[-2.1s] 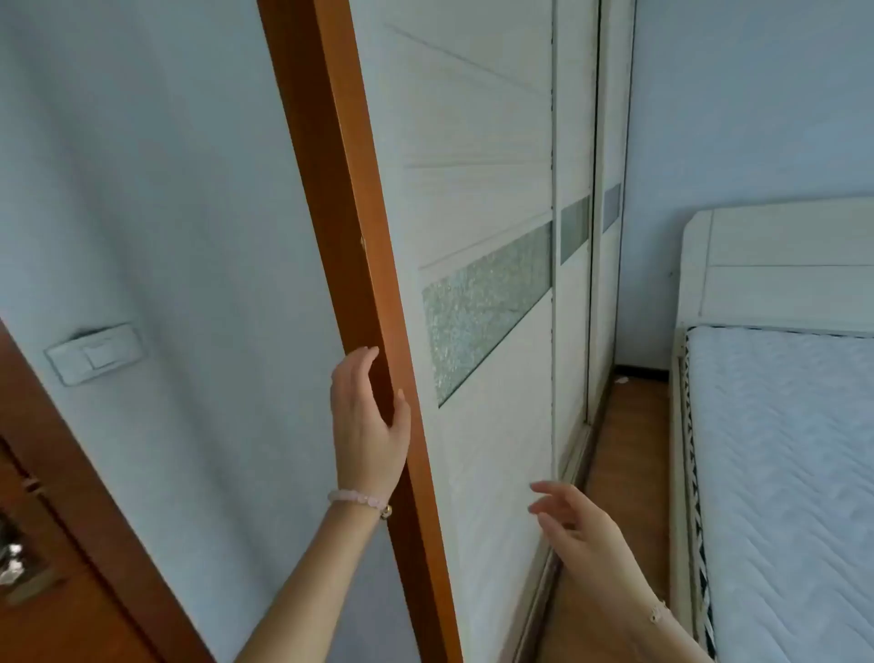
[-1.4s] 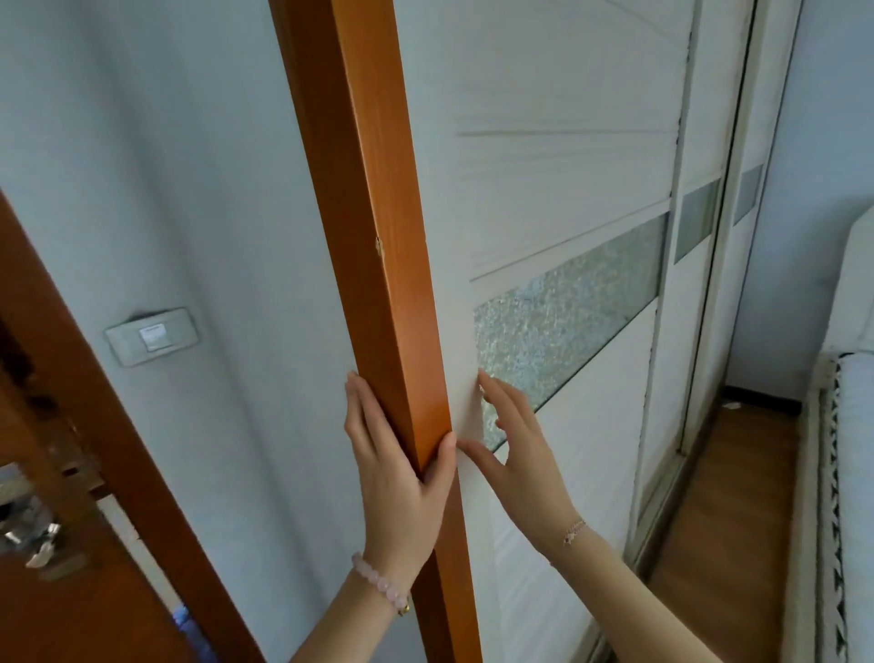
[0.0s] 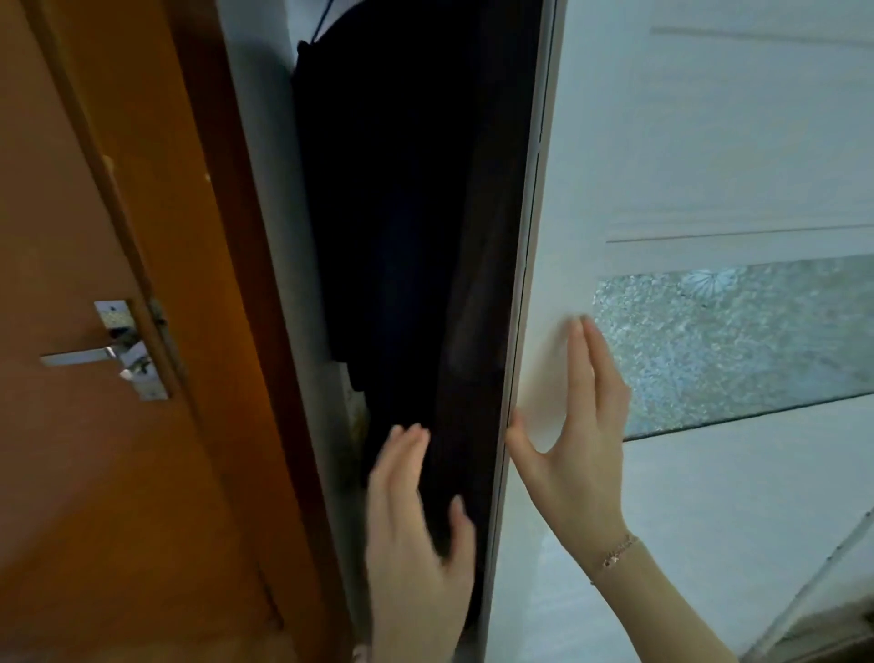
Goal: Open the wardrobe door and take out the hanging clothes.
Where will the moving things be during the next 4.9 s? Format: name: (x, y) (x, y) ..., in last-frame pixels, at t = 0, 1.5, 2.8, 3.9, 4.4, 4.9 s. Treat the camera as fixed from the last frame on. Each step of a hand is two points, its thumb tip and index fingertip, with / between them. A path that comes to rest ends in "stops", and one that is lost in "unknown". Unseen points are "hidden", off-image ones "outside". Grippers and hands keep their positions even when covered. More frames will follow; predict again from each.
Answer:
white sliding wardrobe door: (710, 349) outside outside hidden hidden hidden
black Li-Ning T-shirt on blue hanger: hidden (615, 233) (615, 233) (578, 197) (602, 187) (557, 207)
black drawstring pants on purple hanger: (485, 273) (485, 273) (485, 273) (465, 205) (454, 195) (461, 176)
left hand: (476, 485)/(437, 415) (840, 428)/(789, 398) (841, 373)/(846, 360) (554, 13)/(522, 27) outside outside
right hand: (516, 406)/(572, 320) (800, 354)/(863, 297) outside (633, 3)/outside outside (598, 69)/(574, 62)

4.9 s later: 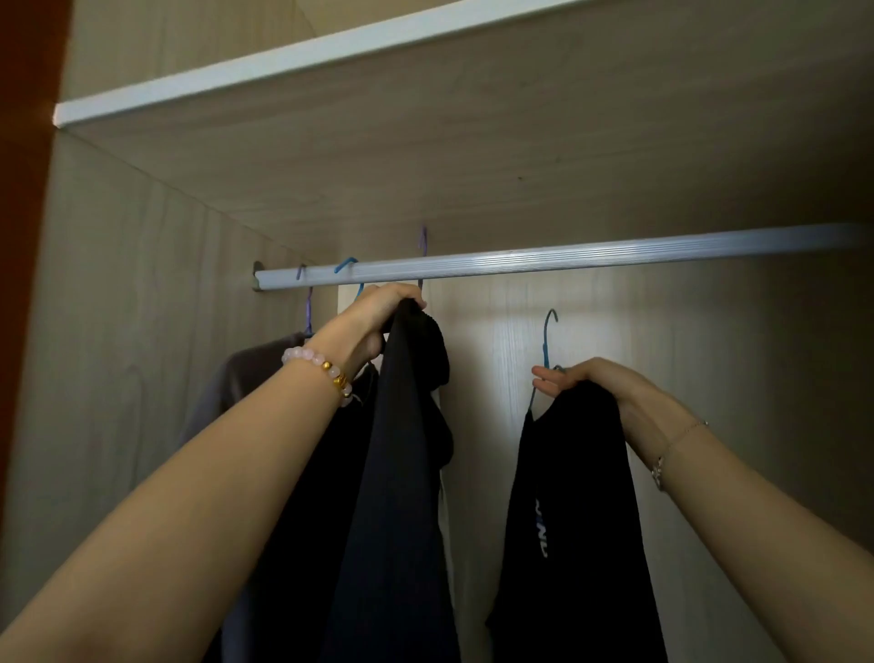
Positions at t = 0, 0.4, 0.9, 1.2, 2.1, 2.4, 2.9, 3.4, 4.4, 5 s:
black Li-Ning T-shirt on blue hanger: (576, 540) (573, 654) outside outside hidden hidden hidden hidden hidden hidden
black drawstring pants on purple hanger: (399, 499) (422, 607) outside hidden hidden hidden hidden hidden hidden hidden
left hand: (426, 309)/(422, 309) (432, 415)/(434, 420) outside unknown
right hand: (558, 393)/(546, 379) (526, 532)/(520, 506) outside outside unknown

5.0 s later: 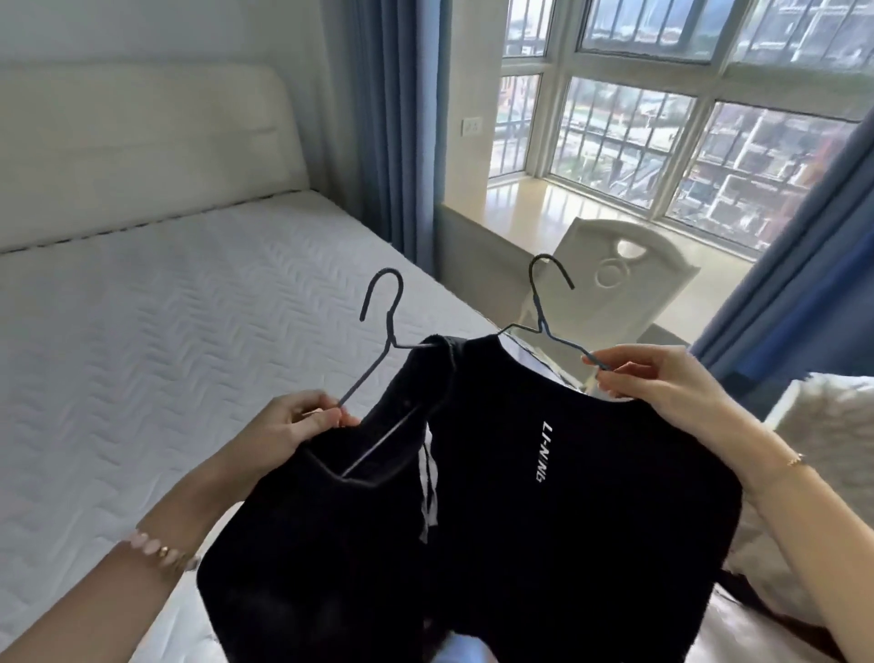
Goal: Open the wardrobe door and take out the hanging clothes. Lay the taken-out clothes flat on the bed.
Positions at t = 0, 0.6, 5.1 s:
black Li-Ning T-shirt on blue hanger: (580, 519) (508, 361) hidden
black drawstring pants on purple hanger: (321, 554) (362, 437) hidden
left hand: (341, 413)/(350, 428) (299, 341)/(304, 349) unknown
right hand: (595, 383)/(587, 362) (507, 275)/(496, 272) unknown

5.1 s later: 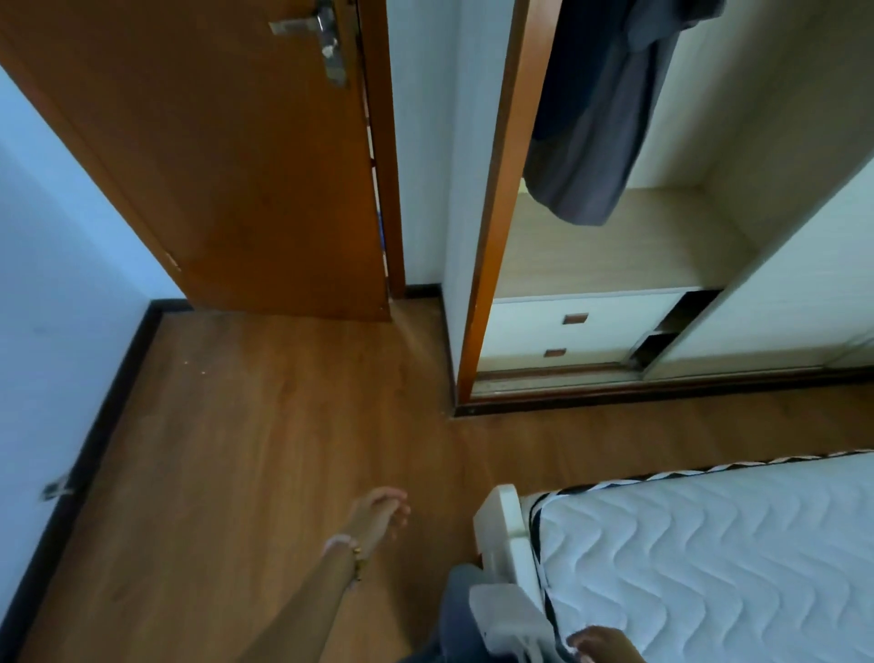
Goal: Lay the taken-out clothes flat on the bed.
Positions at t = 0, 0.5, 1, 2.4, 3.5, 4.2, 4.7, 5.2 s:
gray T-shirt on blue hanger: (615, 116) (615, 116) (615, 116) outside (671, 204) (704, 262) (570, 385) (328, 548)
navy printed shorts on purple hanger: (571, 62) (571, 62) (571, 62) outside (584, 186) (614, 199) (559, 249) (411, 369)

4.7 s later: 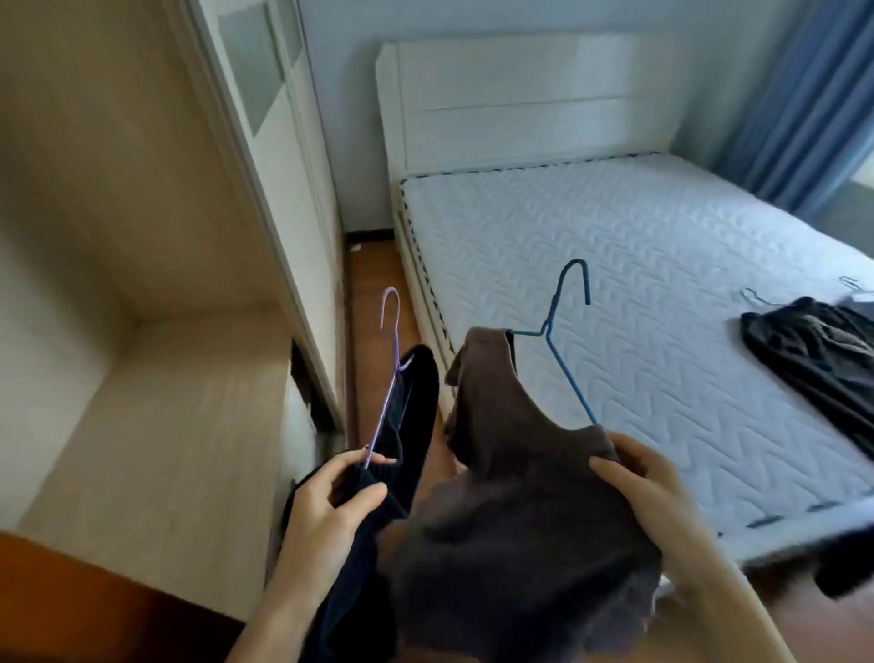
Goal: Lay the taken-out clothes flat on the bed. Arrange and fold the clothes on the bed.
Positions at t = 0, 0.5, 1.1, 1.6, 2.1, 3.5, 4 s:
gray T-shirt on blue hanger: (533, 533) outside outside outside outside (756, 420) (756, 420)
navy printed shorts on purple hanger: (369, 533) outside outside outside (773, 445) (631, 420) (631, 420)
left hand: (399, 489)/(405, 466) outside outside outside (767, 346)/(781, 351) (665, 448)/(675, 442) (635, 529)/(630, 530)
right hand: (590, 465)/(578, 443) outside outside outside outside (785, 418)/(786, 418) (741, 485)/(741, 486)

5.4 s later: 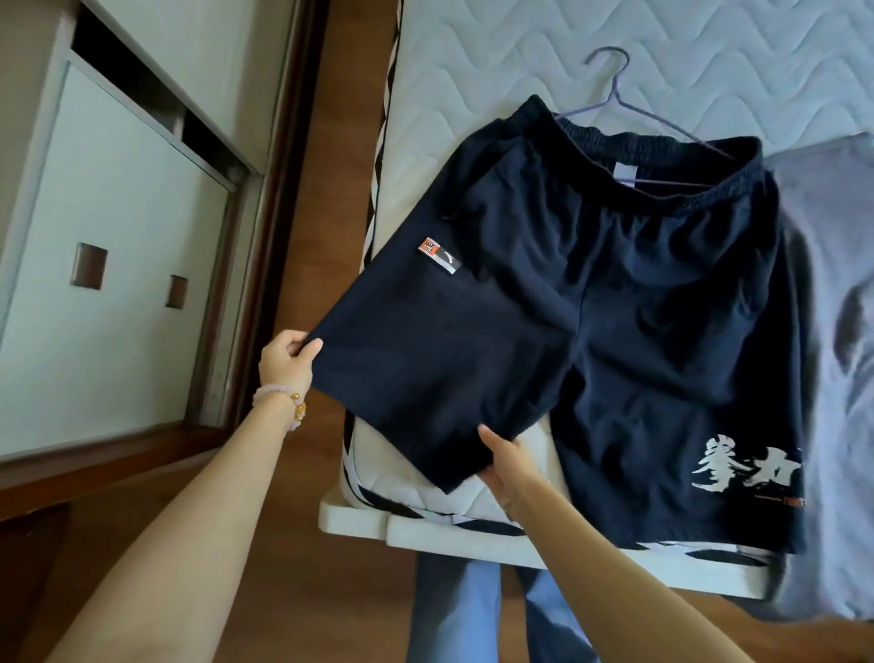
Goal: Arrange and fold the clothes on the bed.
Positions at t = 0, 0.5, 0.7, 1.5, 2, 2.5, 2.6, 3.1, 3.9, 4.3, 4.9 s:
gray T-shirt on blue hanger: (836, 383) (836, 383) (836, 383) (836, 383) (836, 383) (836, 383) (836, 383) (826, 388) (862, 400) (865, 396) (807, 422)
navy printed shorts on purple hanger: (580, 321) (565, 342) (561, 336) (572, 339) (567, 349) (572, 343) stops
left hand: (316, 339)/(312, 337) (288, 348)/(284, 339) (351, 380)/(341, 355) (589, 490)/(585, 504) (572, 520)/(554, 521) (730, 599)/(733, 599) (781, 597)/(768, 581) (869, 599)/(814, 593) outside/(870, 620) (817, 621)/(758, 602) (694, 629)/(673, 632)
right hand: (475, 427)/(476, 427) (456, 500)/(453, 480) (545, 517)/(540, 506) (778, 515)/(770, 508) (787, 544)/(788, 545) outside outside outside outside outside outside

